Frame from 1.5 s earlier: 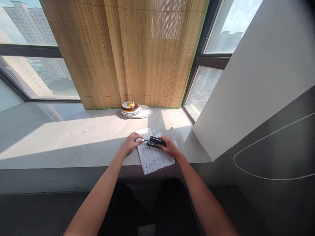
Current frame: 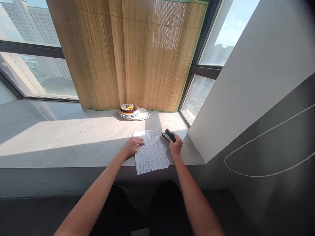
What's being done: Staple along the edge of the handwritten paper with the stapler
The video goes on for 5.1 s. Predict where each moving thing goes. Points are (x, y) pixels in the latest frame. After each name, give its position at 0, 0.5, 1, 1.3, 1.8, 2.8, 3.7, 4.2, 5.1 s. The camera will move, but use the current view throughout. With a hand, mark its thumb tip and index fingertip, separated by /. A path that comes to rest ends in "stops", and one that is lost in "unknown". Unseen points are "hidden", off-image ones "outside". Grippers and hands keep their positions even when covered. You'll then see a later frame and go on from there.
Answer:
black stapler: (169, 136) (166, 137) (163, 136) (162, 137) (162, 137) (163, 136) (171, 135) (168, 134) (168, 147)
left hand: (142, 146)/(145, 145) (154, 147)/(158, 142) (154, 148)/(158, 141) (156, 150)/(160, 143) (156, 150)/(161, 143) (156, 150)/(161, 143) (141, 133)/(145, 130) (108, 144)/(108, 139) (108, 149)/(108, 141)
right hand: (170, 137)/(170, 133) (168, 137)/(166, 132) (165, 138)/(159, 132) (164, 139)/(157, 133) (165, 139)/(157, 134) (166, 138)/(159, 133) (173, 137)/(174, 131) (169, 136)/(169, 131) (175, 134)/(171, 134)

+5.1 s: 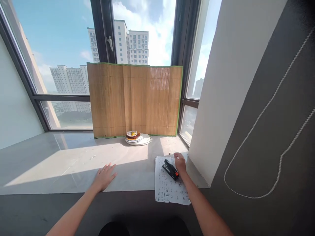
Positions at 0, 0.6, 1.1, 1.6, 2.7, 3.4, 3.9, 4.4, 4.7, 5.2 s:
black stapler: (170, 170) (168, 169) (138, 172) (154, 170) (173, 168) (173, 168) (171, 168) (154, 171) stops
handwritten paper: (170, 182) (167, 180) (135, 187) (153, 183) (173, 179) (172, 179) (170, 180) (152, 184) (152, 185) (150, 182)
right hand: (175, 156)/(172, 156) (168, 160)/(165, 156) (137, 162)/(137, 155) (152, 160)/(153, 155) (174, 159)/(171, 155) (174, 158)/(174, 158) (172, 158)/(171, 159) (155, 160)/(153, 160) (156, 160)/(154, 161) (157, 162)/(154, 163)

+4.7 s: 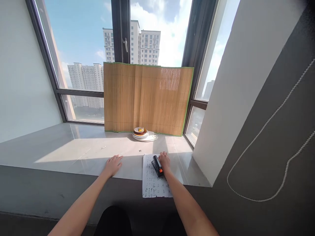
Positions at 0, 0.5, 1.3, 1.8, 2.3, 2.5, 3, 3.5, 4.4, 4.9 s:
black stapler: (157, 166) (157, 166) (157, 166) (155, 161) (157, 163) (157, 163) (156, 163) (156, 162) (152, 159) (159, 164)
left hand: (120, 163)/(122, 157) (121, 163)/(122, 157) (142, 165)/(146, 160) (148, 168)/(147, 160) (148, 169)/(147, 160) (148, 169)/(145, 158) (147, 167)/(145, 158) (146, 167)/(145, 158) (139, 159)/(141, 155) (142, 160)/(144, 155)
right hand: (160, 157)/(159, 157) (162, 158)/(158, 159) (160, 156)/(157, 156) (155, 164)/(155, 157) (159, 162)/(161, 164) (159, 162)/(162, 164) (159, 162)/(162, 165) (156, 164)/(157, 159) (157, 162)/(153, 158) (147, 166)/(143, 159)

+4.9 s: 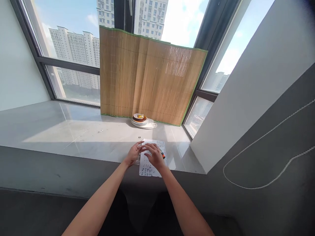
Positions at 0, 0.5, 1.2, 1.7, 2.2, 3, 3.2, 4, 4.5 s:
black stapler: (161, 153) (161, 153) (161, 153) (161, 153) (161, 153) (156, 146) stops
left hand: (143, 147)/(145, 142) (142, 145)/(146, 144) (138, 141)/(141, 139) (136, 141)/(140, 139) (138, 140)/(139, 140) (142, 143)/(142, 143) (140, 141)/(141, 142) (144, 142)/(141, 146) (145, 145)/(146, 144)
right hand: (147, 153)/(143, 147) (144, 150)/(142, 151) (172, 144)/(171, 144) (171, 141)/(170, 140) (162, 151)/(160, 146) (154, 150)/(154, 149) (155, 150)/(155, 149) (155, 152)/(154, 145) (157, 152)/(154, 146)

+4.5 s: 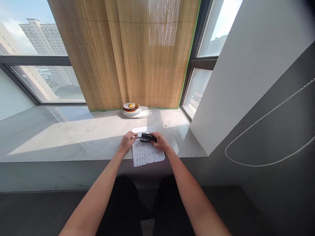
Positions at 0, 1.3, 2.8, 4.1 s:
black stapler: (148, 138) (148, 140) (158, 131) (158, 131)
left hand: (137, 136)/(138, 135) (141, 142)/(141, 138) (157, 144)/(162, 137) (157, 145)/(162, 138)
right hand: (151, 141)/(148, 135) (151, 142)/(148, 137) (165, 133)/(159, 128) (165, 134)/(157, 128)

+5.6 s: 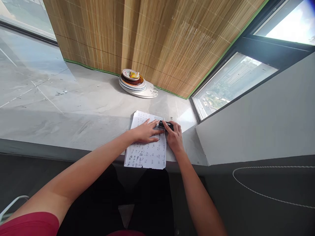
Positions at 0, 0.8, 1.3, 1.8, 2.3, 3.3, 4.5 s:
black stapler: (165, 126) (165, 126) (166, 124) (171, 123) (174, 123) (170, 134) (134, 127)
handwritten paper: (147, 142) (147, 143) (146, 142) (146, 141) (146, 139) (162, 147) (125, 139)
left hand: (158, 141)/(165, 133) (158, 141)/(164, 133) (158, 141)/(164, 132) (155, 129)/(157, 125) (145, 116)/(148, 114) (104, 114)/(101, 108) (94, 115)/(99, 109)
right hand: (170, 131)/(163, 120) (169, 131)/(162, 121) (170, 130)/(163, 119) (174, 130)/(173, 118) (176, 129)/(177, 122) (171, 136)/(174, 133) (135, 117)/(139, 109)

